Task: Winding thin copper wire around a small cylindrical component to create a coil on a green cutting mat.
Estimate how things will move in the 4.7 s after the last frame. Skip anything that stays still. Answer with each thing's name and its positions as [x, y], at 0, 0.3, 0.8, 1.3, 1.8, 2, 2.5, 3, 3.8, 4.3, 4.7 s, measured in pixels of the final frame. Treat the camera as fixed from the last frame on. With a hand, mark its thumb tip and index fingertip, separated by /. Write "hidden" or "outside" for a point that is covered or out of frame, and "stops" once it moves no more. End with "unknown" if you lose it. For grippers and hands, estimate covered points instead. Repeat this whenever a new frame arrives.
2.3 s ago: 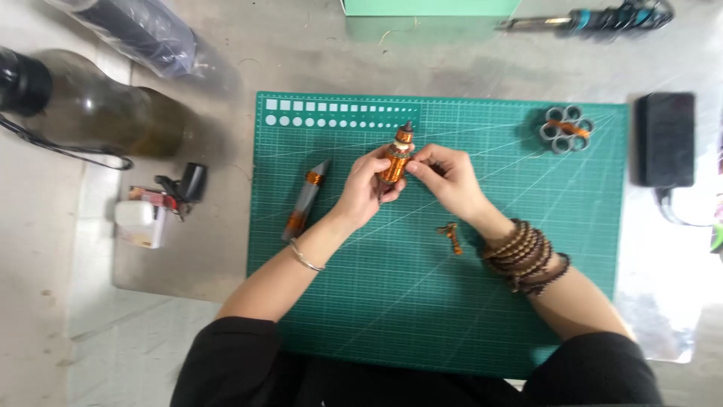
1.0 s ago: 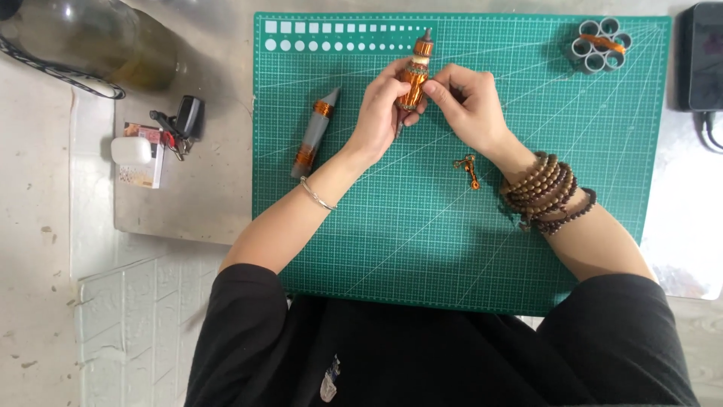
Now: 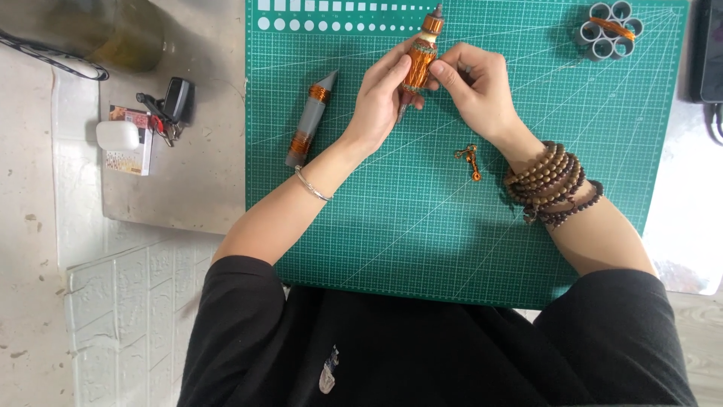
left hand: [408, 59]/[425, 37] [413, 74]/[431, 58] [412, 71]/[432, 57] [411, 74]/[436, 58] [411, 74]/[436, 60] [414, 72]/[433, 55] [421, 62]/[432, 47] [416, 76]/[432, 52] stops

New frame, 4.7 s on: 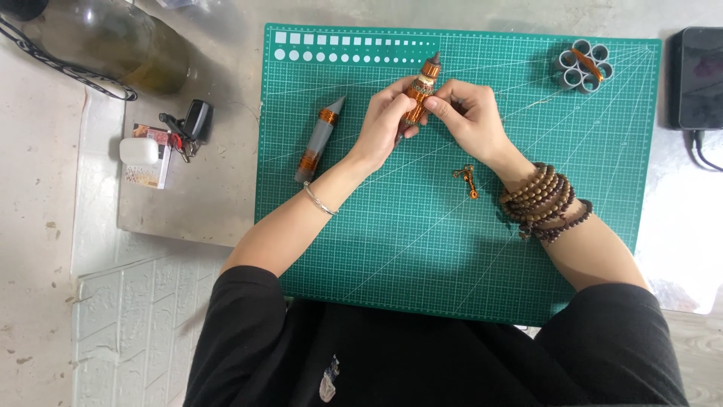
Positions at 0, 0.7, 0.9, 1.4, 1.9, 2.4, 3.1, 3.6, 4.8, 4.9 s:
left hand: [417, 101]/[434, 85] [419, 105]/[434, 86] [416, 103]/[432, 88] [413, 102]/[430, 86] [413, 101]/[434, 88] [409, 89]/[440, 84] [405, 95]/[437, 83] [405, 95]/[437, 85] [412, 82]/[433, 88] [412, 83]/[436, 88]

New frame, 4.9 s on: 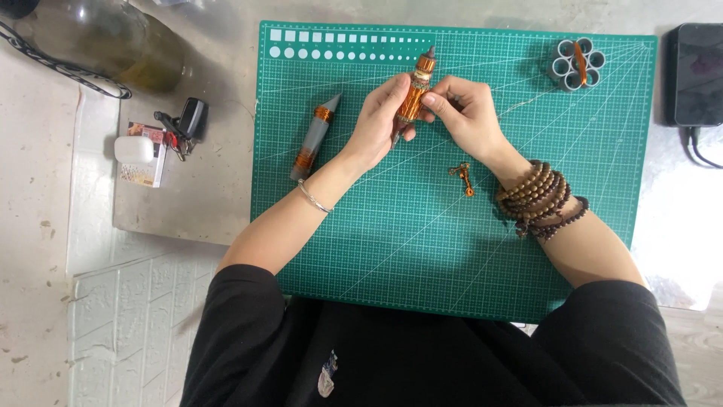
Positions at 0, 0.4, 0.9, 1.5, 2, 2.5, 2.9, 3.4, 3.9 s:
left hand: [407, 80]/[431, 85] [409, 99]/[429, 80] [407, 99]/[426, 79] [409, 100]/[431, 87] [410, 99]/[431, 88] [402, 97]/[430, 85] [403, 101]/[431, 85] stops

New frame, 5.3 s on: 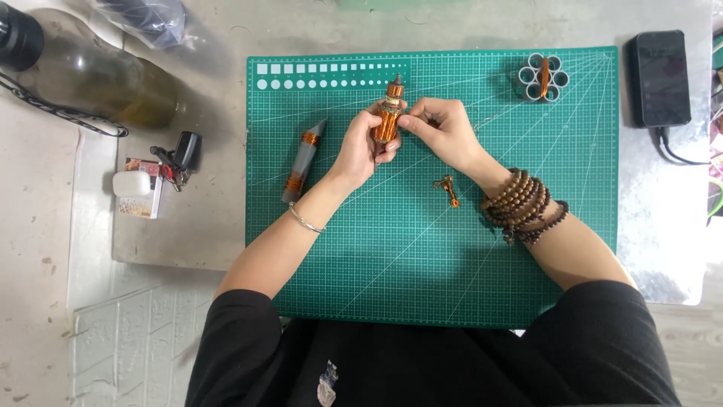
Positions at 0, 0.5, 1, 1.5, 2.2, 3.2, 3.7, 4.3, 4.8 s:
left hand: [382, 119]/[404, 105] [384, 118]/[404, 103] [384, 111]/[405, 98] [379, 103]/[404, 98] [387, 121]/[402, 98] [384, 120]/[403, 104] [380, 118]/[407, 104] [377, 113]/[405, 101] [381, 110]/[407, 97]

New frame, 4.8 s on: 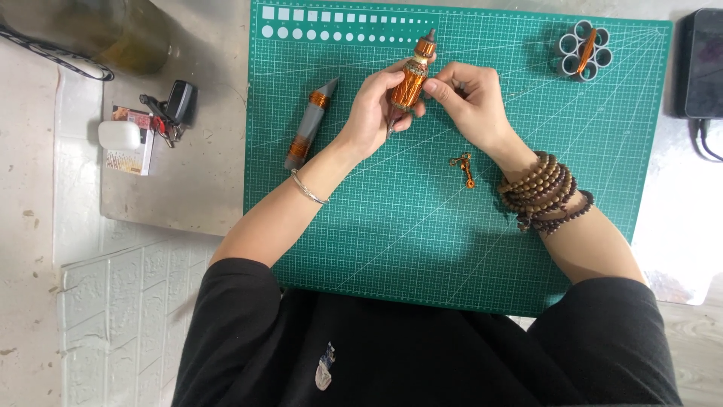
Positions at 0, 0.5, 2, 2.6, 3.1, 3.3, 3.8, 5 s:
left hand: [404, 72]/[434, 59] [405, 66]/[430, 60] [416, 74]/[434, 57] [406, 66]/[430, 52] [407, 68]/[427, 48] [409, 86]/[427, 54] stops

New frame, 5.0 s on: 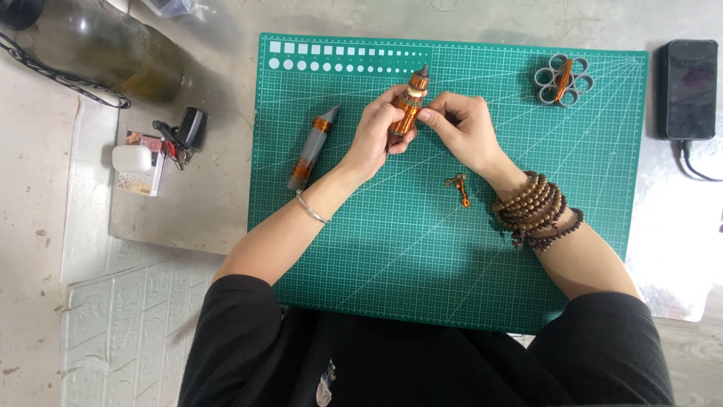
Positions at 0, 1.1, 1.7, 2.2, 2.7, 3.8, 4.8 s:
left hand: [403, 113]/[421, 93] [400, 91]/[424, 89] [397, 91]/[423, 91] [399, 94]/[423, 92] [408, 96]/[423, 96] [403, 93]/[419, 86] [422, 112]/[422, 92]

